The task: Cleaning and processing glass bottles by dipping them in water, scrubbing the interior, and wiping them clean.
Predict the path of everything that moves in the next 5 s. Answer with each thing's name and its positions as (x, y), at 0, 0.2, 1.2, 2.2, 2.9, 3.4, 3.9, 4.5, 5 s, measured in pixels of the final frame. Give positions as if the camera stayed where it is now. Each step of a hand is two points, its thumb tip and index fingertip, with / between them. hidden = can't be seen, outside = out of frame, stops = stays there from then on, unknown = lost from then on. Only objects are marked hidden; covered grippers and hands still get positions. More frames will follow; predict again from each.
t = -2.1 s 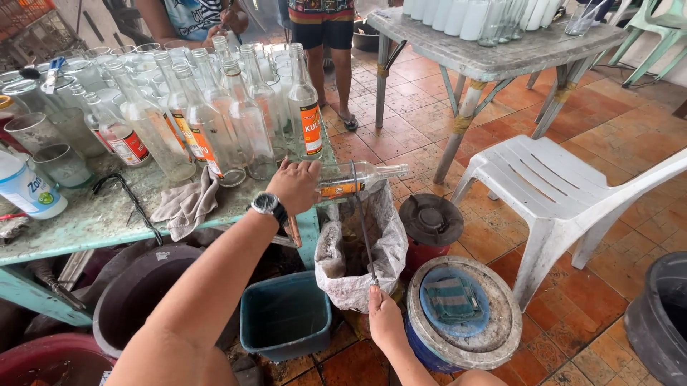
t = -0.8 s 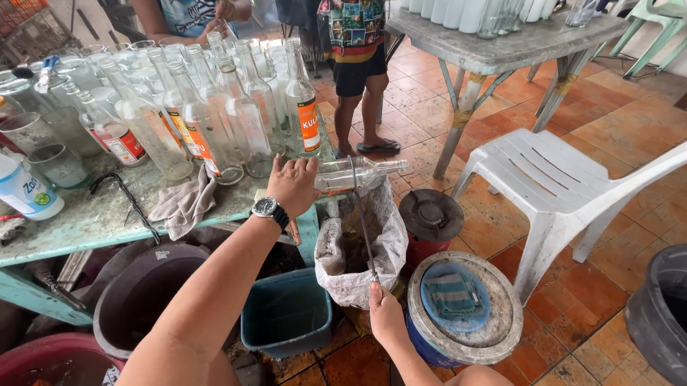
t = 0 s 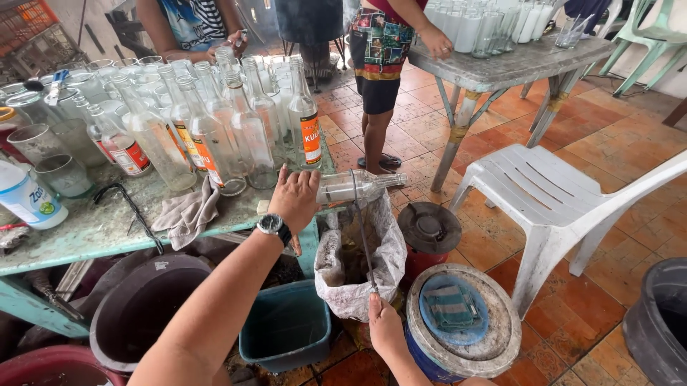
right hand: (373, 294)/(372, 320) (373, 296)/(372, 322) (373, 294)/(372, 320) (372, 295)/(372, 320) (373, 295)/(371, 321) (372, 297)/(368, 299) (373, 297)/(363, 311) (372, 295)/(371, 322) (372, 296)/(371, 321)

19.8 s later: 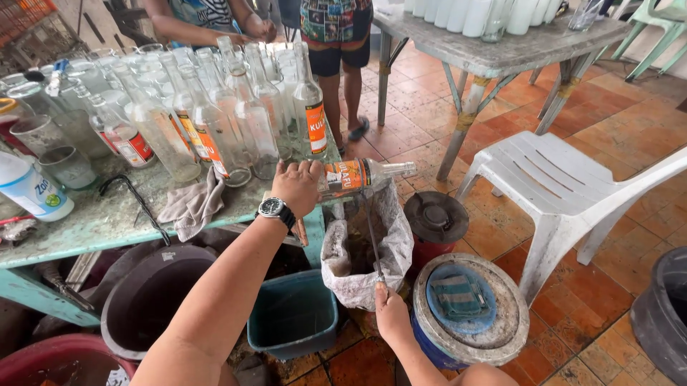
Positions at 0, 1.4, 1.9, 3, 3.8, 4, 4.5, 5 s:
right hand: (378, 285)/(375, 309) (379, 286)/(374, 289) (379, 287)/(373, 290) (379, 286)/(372, 293) (379, 286)/(380, 311) (380, 286)/(371, 301) (380, 287)/(375, 288) (380, 287)/(372, 294)

